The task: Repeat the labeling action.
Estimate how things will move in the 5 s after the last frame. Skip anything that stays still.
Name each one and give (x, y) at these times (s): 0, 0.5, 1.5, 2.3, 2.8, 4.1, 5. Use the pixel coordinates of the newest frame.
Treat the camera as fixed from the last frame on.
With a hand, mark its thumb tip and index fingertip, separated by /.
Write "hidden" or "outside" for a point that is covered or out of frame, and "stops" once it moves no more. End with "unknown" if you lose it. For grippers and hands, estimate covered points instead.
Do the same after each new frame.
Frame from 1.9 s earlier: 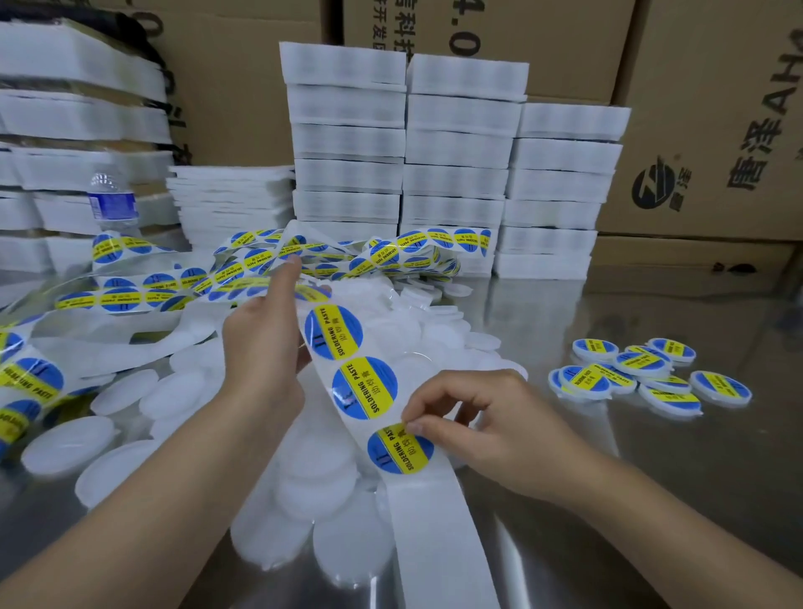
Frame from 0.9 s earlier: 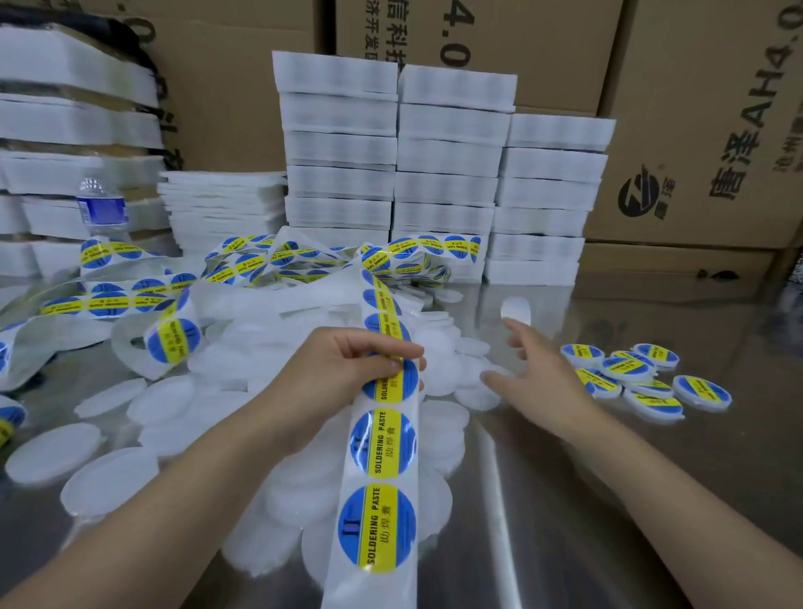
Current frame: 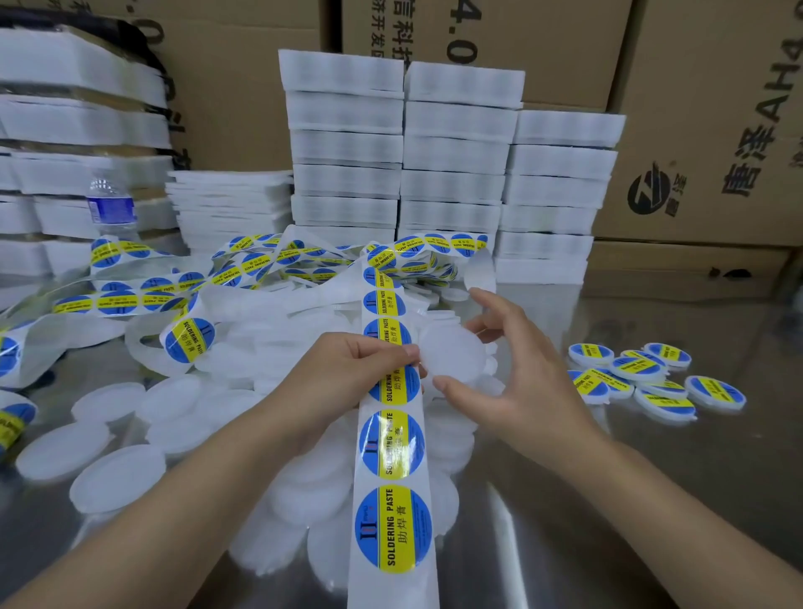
strip of blue and yellow labels: (391, 389) (395, 392) (394, 391) (396, 393) (410, 416) (412, 417) (398, 387)
round blue and yellow label: (478, 272) (459, 271) (438, 340) (440, 342) (459, 355) (461, 369) (558, 361)
round white plastic lid: (452, 354) (438, 348) (440, 347) (440, 345) (459, 356) (462, 369) (559, 363)
round blue and yellow label: (393, 527) (398, 532) (395, 529) (398, 535) (379, 576) (376, 575) (390, 548)
round blue and yellow label: (391, 443) (396, 445) (393, 441) (397, 445) (396, 485) (393, 482) (393, 452)
left hand: (422, 353)/(431, 368) (432, 363)/(429, 374) (423, 359)/(428, 370) (432, 358)/(438, 366) (452, 393)/(454, 399) (458, 386)/(460, 399) (423, 332)/(440, 363)
right hand: (432, 382)/(464, 289) (428, 386)/(449, 297) (491, 314)/(460, 336) (527, 298)/(502, 289) (431, 363)/(455, 362) (481, 325)/(499, 379) (546, 369)/(562, 339)

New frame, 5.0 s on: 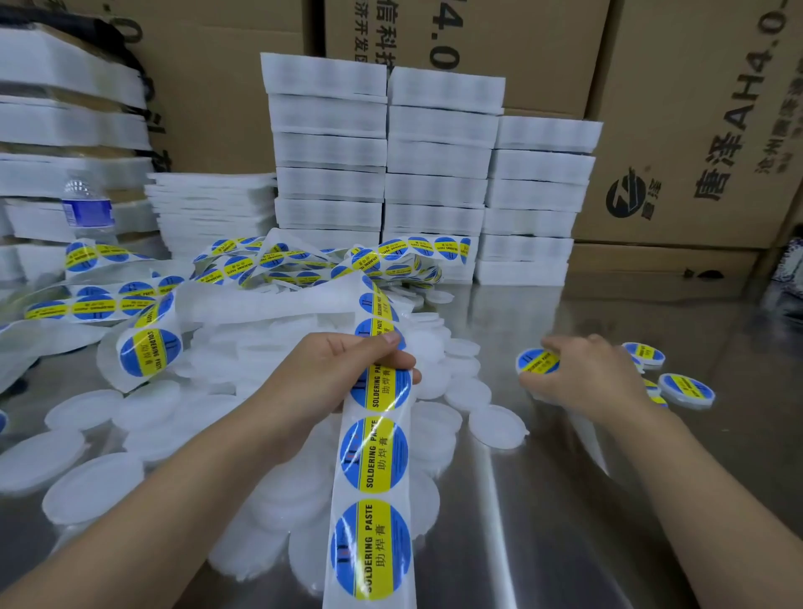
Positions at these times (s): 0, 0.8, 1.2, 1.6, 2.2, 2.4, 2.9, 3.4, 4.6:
round blue and yellow label: (538, 362) (590, 372) (618, 378) (605, 377) stops
round white plastic lid: (538, 363) (590, 374) (618, 381) (605, 379) stops
round blue and yellow label: (370, 549) (377, 534) (392, 493) (394, 466) (388, 444) (388, 439) (394, 439) (389, 441) (389, 445)
round blue and yellow label: (374, 453) (378, 439) (383, 409) (379, 396) (374, 388) stops
left hand: (403, 334)/(421, 365) (393, 358)/(417, 358) (395, 361)/(410, 329) (389, 361)/(393, 301) (383, 364)/(396, 334) (384, 370)/(396, 339) (382, 369)/(395, 340) (380, 368)/(392, 341) (365, 359)/(381, 333)
right hand: (526, 369)/(542, 340) (501, 365)/(497, 375) (534, 355)/(530, 342) (422, 382)/(399, 367) (396, 420)/(378, 396) (402, 415)/(386, 406) (403, 412)/(385, 413) (396, 425)/(383, 408) (394, 424)/(393, 420)

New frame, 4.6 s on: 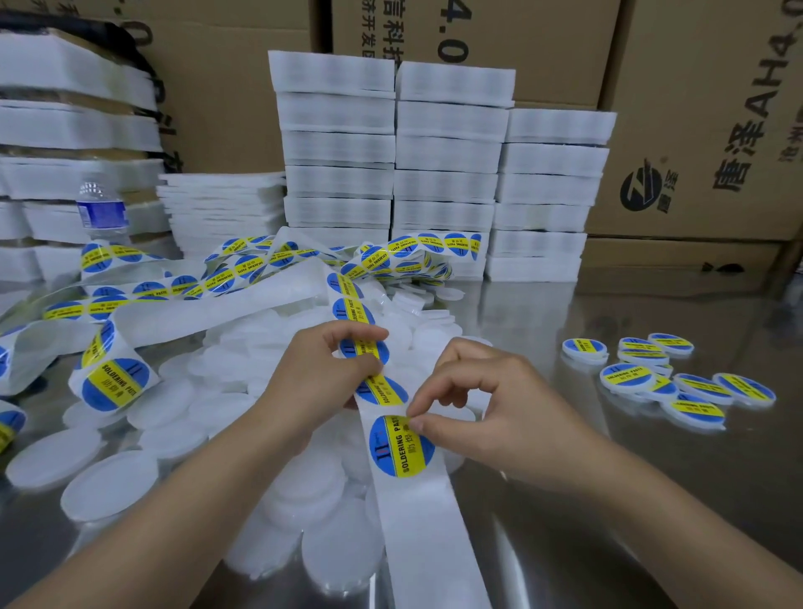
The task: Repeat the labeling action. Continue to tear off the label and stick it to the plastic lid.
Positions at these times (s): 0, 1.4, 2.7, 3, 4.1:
strip of blue and yellow labels: (381, 389) (374, 390) (388, 412) stops
round blue and yellow label: (401, 445) (521, 298) (447, 341) (439, 348) (434, 352)
round blue and yellow label: (381, 389) (396, 545) (385, 585) stops
left hand: (376, 357)/(392, 331) (394, 347)/(401, 334) (431, 365)/(429, 379) stops
right hand: (407, 423)/(405, 419) (462, 369)/(500, 292) (503, 292)/(470, 331) (498, 294)/(461, 339) (489, 305)/(452, 342)

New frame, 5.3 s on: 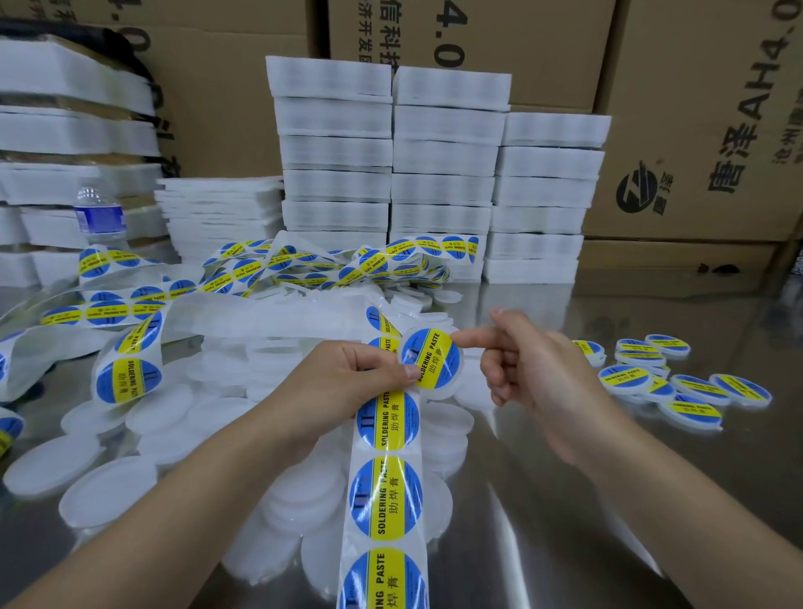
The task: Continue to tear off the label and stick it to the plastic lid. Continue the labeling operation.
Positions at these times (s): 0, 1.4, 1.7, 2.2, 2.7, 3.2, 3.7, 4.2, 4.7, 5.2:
strip of blue and yellow labels: (388, 417) (417, 429) (417, 430) (420, 430) (412, 431) (393, 417) (389, 396) (391, 394) (381, 375) (380, 391)
round blue and yellow label: (429, 358) (456, 361) (455, 366) (461, 370) (456, 376) (436, 353) (499, 328) (572, 374) (577, 383) (577, 383)
round white plastic lid: (432, 364) (456, 362) (455, 366) (461, 371) (456, 376) (436, 353) (499, 329) (572, 376) (577, 386) (577, 386)
round blue and yellow label: (383, 586) (402, 604) (404, 605) (410, 606) (397, 604) (382, 590) (421, 563) (421, 497) (403, 426) (391, 433)
left hand: (427, 370)/(429, 386) (428, 366)/(447, 402) (423, 367)/(447, 402) (425, 366)/(456, 401) (441, 379)/(460, 407) (427, 359)/(438, 380) (409, 342)/(427, 348) (396, 348)/(405, 320) (389, 337)/(371, 305) (399, 368)/(380, 310)
right hand: (489, 307)/(447, 342) (418, 387)/(442, 339) (426, 382)/(447, 354) (438, 349)/(455, 357) (456, 334)/(462, 366) (446, 346)/(442, 323) (479, 341)/(518, 314) (572, 376)/(600, 381) (445, 359)/(447, 333) (399, 428)/(390, 389)

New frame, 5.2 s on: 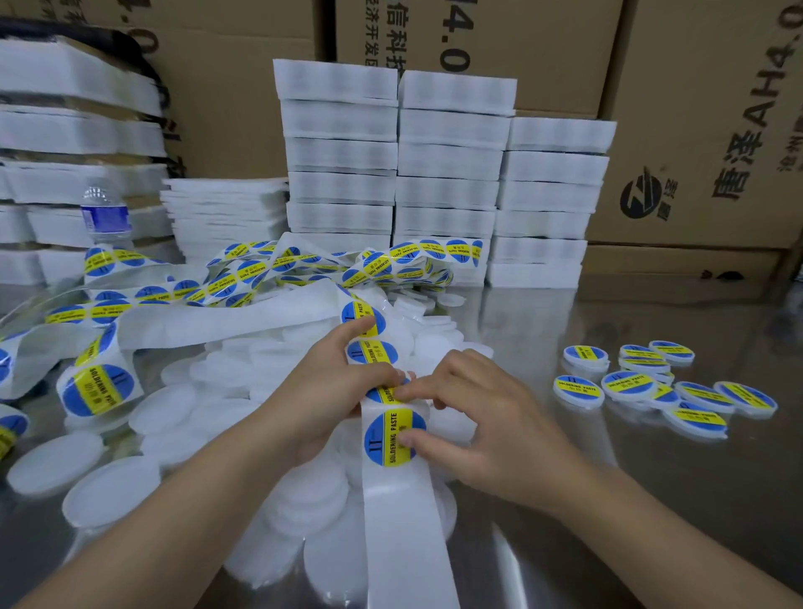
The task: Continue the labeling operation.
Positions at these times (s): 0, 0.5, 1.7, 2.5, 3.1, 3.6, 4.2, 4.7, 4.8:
round blue and yellow label: (394, 437) (398, 441) (390, 480) (514, 315) (517, 330) (508, 340) (525, 323) (473, 267) (474, 267)
round white plastic lid: (480, 399) (480, 399) (480, 399) (480, 399) (480, 399) (486, 396) (500, 374) (440, 368) (442, 367)
left hand: (403, 371)/(384, 313) (402, 380)/(389, 320) (354, 334)/(365, 300) (374, 366)/(403, 320) (400, 374)/(427, 357) (397, 372)/(428, 358) (395, 373)/(422, 361) (420, 360)/(427, 372) (421, 369)/(427, 379)
right hand: (403, 432)/(395, 392) (409, 416)/(400, 397) (399, 448)/(407, 454) (485, 351)/(496, 313) (471, 388)/(504, 334) (485, 386)/(496, 343) (475, 380)/(514, 322) (420, 401)/(454, 296) (424, 398)/(455, 295)

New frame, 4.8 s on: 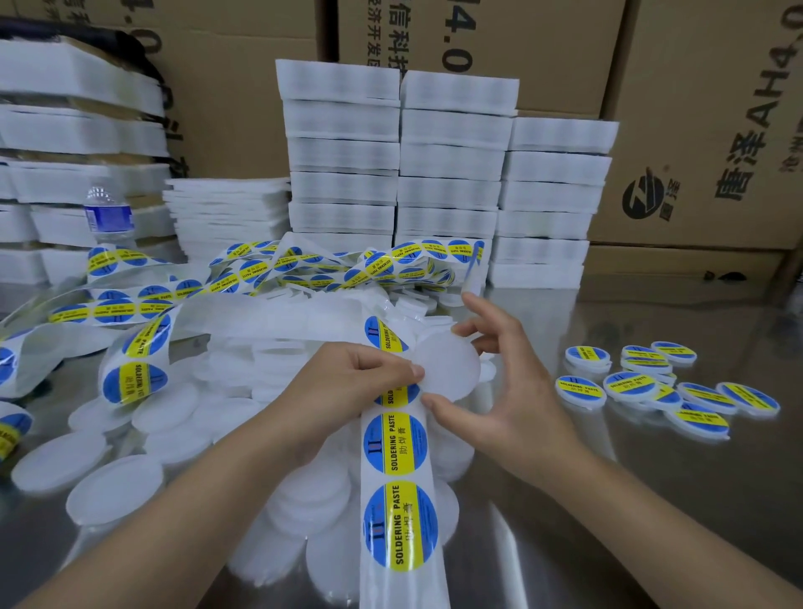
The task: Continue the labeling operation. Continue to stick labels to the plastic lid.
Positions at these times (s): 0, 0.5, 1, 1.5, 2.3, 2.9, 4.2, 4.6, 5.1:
strip of blue and yellow labels: (394, 404) (389, 400) (392, 401) (392, 402) (393, 401) (403, 422) (411, 428) (400, 413) (420, 377)
round blue and yellow label: (477, 267) (453, 303) (437, 351) (435, 354) (434, 355) (451, 358) (460, 372) (444, 353) (499, 327)
round white plastic lid: (445, 367) (425, 351) (433, 358) (434, 360) (434, 359) (451, 360) (457, 372) (443, 353) (496, 327)
left hand: (423, 369)/(429, 379) (413, 361)/(420, 371) (416, 363)/(425, 369) (419, 365)/(428, 370) (417, 364)/(425, 373) (442, 377)/(448, 382) (451, 394)/(458, 393) (435, 360)/(439, 369) (418, 351)/(408, 315)
right hand: (426, 398)/(457, 295) (496, 321)/(471, 318) (489, 318)/(457, 350) (486, 322)/(455, 350) (491, 320)/(463, 344) (448, 349)/(455, 335) (471, 341)/(468, 356) (430, 386)/(443, 316) (475, 336)/(502, 316)

